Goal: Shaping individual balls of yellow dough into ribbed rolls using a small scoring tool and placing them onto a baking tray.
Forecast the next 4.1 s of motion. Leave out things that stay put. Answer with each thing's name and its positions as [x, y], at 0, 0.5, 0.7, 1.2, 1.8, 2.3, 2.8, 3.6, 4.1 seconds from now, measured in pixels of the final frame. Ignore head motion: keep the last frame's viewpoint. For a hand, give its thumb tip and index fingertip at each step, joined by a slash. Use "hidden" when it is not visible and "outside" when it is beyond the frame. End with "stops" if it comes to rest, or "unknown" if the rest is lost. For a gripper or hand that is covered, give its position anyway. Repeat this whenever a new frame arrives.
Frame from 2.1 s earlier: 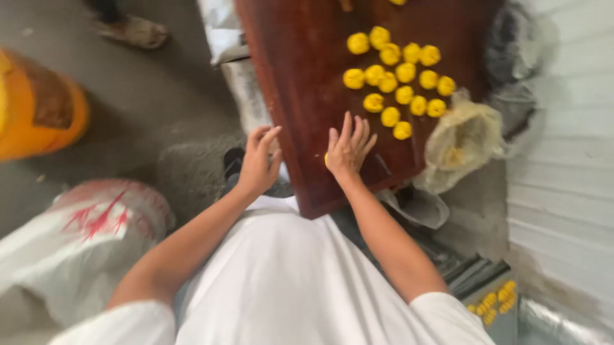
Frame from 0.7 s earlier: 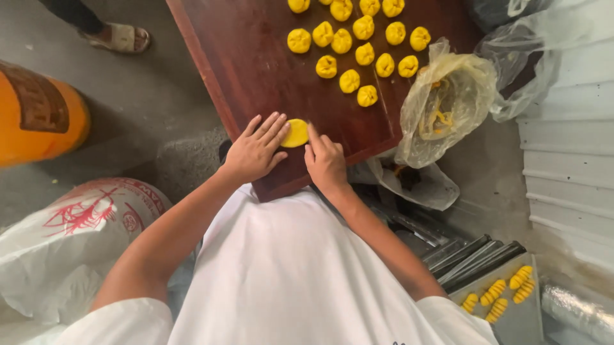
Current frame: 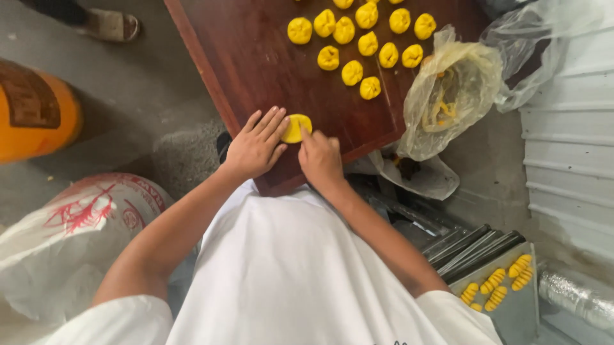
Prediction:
yellow dough piece: [296, 128] [294, 129] [295, 129] [295, 129] [299, 121] [296, 123] [294, 126] [298, 143] [293, 141]
small metal scoring blade: [301, 127] [298, 139] [295, 138] [313, 137] hidden hidden hidden [336, 122] [336, 122]
left hand: [285, 146]/[287, 117] [281, 141]/[280, 112] [280, 141]/[280, 112] [279, 135]/[277, 109] [280, 126]/[291, 114] [286, 125]/[289, 106] [290, 140]/[289, 117] [290, 154]/[289, 129] [288, 151]/[286, 132]
right hand: [303, 148]/[302, 130] [299, 158]/[297, 141] [297, 156]/[296, 138] [318, 156]/[314, 140] [316, 125]/[309, 110] [304, 118]/[296, 104] [299, 138]/[300, 115] [297, 156]/[297, 131] [295, 149]/[293, 131]

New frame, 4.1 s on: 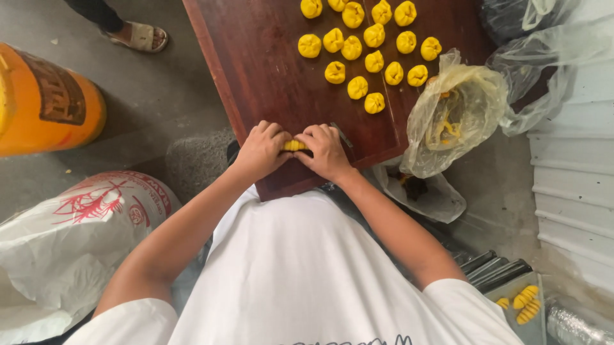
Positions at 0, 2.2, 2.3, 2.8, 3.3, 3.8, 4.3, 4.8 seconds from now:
yellow dough piece: [295, 145] [542, 326] [528, 333] stops
yellow dough piece: [309, 46] hidden hidden [306, 50] [306, 132] [300, 132] [295, 131] [313, 131]
small metal scoring blade: [342, 135] [342, 135] [342, 135] [342, 135] [346, 142] [363, 138] [362, 135] [362, 133]
right hand: [297, 154]/[296, 136] [519, 320]/[524, 324] [512, 322]/[513, 324] [468, 324]/[474, 324] [348, 157]/[348, 144] [299, 106]/[314, 78] [301, 116]/[310, 87] [362, 140]/[366, 128]

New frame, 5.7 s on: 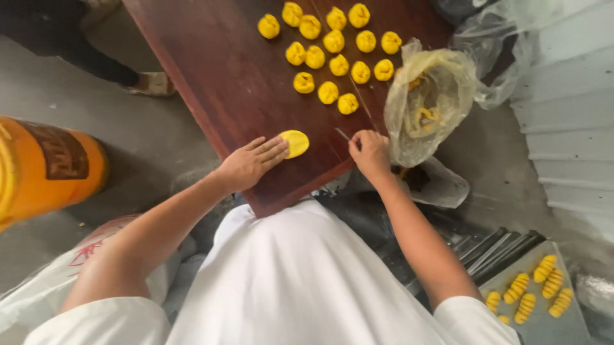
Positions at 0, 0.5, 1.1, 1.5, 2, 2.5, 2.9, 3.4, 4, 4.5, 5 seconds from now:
yellow dough piece: [293, 144] [287, 139] [297, 136] [289, 140] [286, 140] [288, 140] [285, 144] [288, 141] [279, 130] [267, 139] [267, 135]
small metal scoring blade: [345, 136] [354, 142] [339, 141] [299, 135] [289, 147] [279, 138] [272, 154] [299, 142] hidden hidden hidden
left hand: [265, 163]/[286, 146] [269, 172]/[283, 151] [301, 169]/[310, 142] [269, 168]/[276, 140] [267, 167]/[272, 138] [264, 166]/[270, 142] [261, 163]/[267, 139] [269, 146]/[267, 124] [265, 139]/[270, 123] [256, 140]/[255, 119] [257, 140]/[254, 121]
right hand: [349, 138]/[353, 137] [352, 140]/[353, 137] [339, 153]/[340, 137] [303, 154]/[299, 137] [299, 162]/[296, 147] [292, 160]/[288, 144] [286, 164]/[283, 147] [312, 161]/[305, 145] [293, 133]/[289, 122] [278, 132]/[265, 116] [269, 138]/[269, 117]

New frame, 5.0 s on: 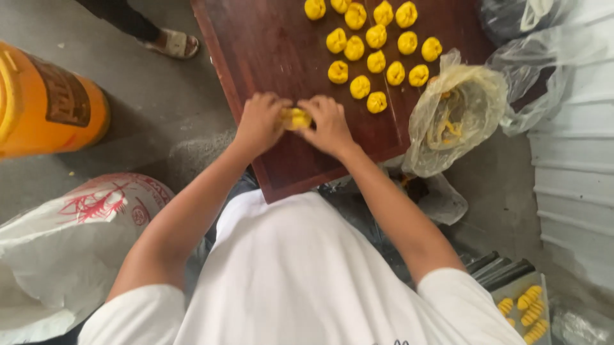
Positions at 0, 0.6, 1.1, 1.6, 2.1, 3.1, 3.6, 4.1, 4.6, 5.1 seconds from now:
yellow dough piece: [296, 119] [293, 116] [293, 129] [292, 135] [383, 219] [509, 342] outside stops
yellow dough piece: [337, 40] [337, 40] [337, 40] [337, 40] [337, 40] [337, 40] [337, 40] [332, 42] [296, 100] [313, 132]
left hand: [286, 122]/[287, 103] [289, 117]/[290, 106] [286, 139]/[289, 117] [287, 143]/[288, 125] [362, 206]/[385, 187] unknown
right hand: [297, 123]/[303, 101] [298, 117]/[298, 104] [293, 139]/[295, 120] [291, 146]/[294, 126] [359, 214]/[378, 200] [491, 337]/outside outside [389, 234]/[392, 229] [356, 161]/[366, 139] [381, 152]/[387, 136]

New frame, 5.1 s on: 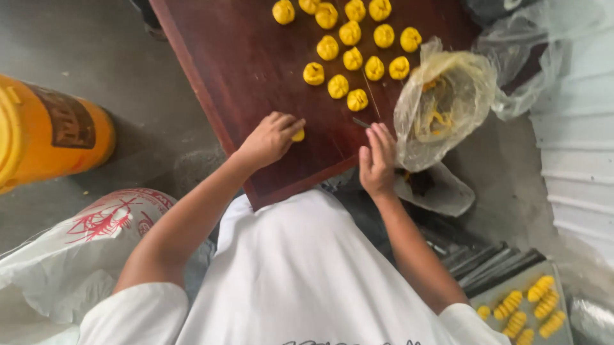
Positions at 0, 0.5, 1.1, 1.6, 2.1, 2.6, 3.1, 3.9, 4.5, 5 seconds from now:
yellow dough piece: [296, 133] [282, 128] [279, 128] [276, 134] [261, 141] [280, 136] [288, 139] [286, 135] stops
small metal scoring blade: [363, 124] [363, 124] [363, 124] [363, 124] [363, 124] [357, 129] [360, 133] [345, 149] [297, 130] [295, 151]
left hand: [290, 141]/[303, 119] [247, 115]/[231, 89] [246, 115]/[228, 89] [243, 119]/[225, 94] [240, 120]/[222, 95] [277, 173]/[280, 139] [291, 165]/[288, 128] [291, 175]/[289, 138] [282, 166]/[279, 133] [279, 162]/[276, 131]
right hand: [364, 148]/[370, 131] [294, 92]/[308, 67] [286, 103]/[295, 76] [280, 105]/[284, 78] [268, 106]/[268, 79] [367, 137]/[372, 130] [368, 139]/[374, 138] [351, 152]/[352, 146] [301, 147]/[299, 133] [297, 161]/[295, 145]

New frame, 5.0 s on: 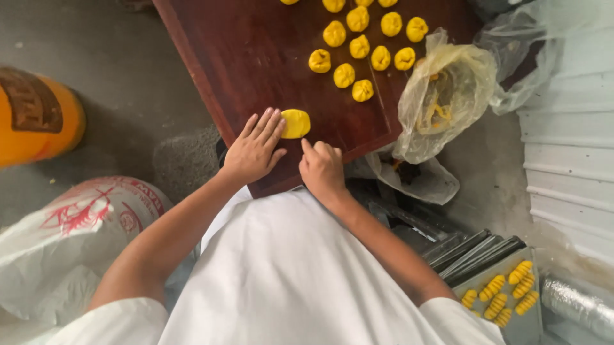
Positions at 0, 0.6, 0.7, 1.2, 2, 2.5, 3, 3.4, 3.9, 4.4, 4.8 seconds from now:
yellow dough piece: [294, 124] [290, 124] [291, 123] [289, 124] [296, 112] [287, 117] [285, 112] [287, 109] [291, 128] [291, 135] [293, 127]
small metal scoring blade: [303, 140] [292, 134] [293, 133] [284, 134] hidden hidden hidden [345, 116] stops
left hand: [285, 151]/[282, 118] [280, 145]/[273, 113] [278, 145]/[272, 114] [277, 142]/[270, 111] [283, 120]/[284, 112] [279, 107]/[280, 90] [284, 125]/[283, 99] [281, 111]/[281, 95] [285, 142]/[285, 115] [286, 144]/[285, 125] [286, 137]/[285, 116]
right hand: [303, 149]/[301, 133] [293, 145]/[292, 129] [294, 149]/[292, 135] [285, 147]/[284, 133] [305, 118]/[299, 106] [293, 107]/[287, 94] [291, 125]/[292, 99] [290, 107]/[288, 94] [293, 141]/[292, 117] [292, 146]/[293, 127] [291, 136]/[292, 117]

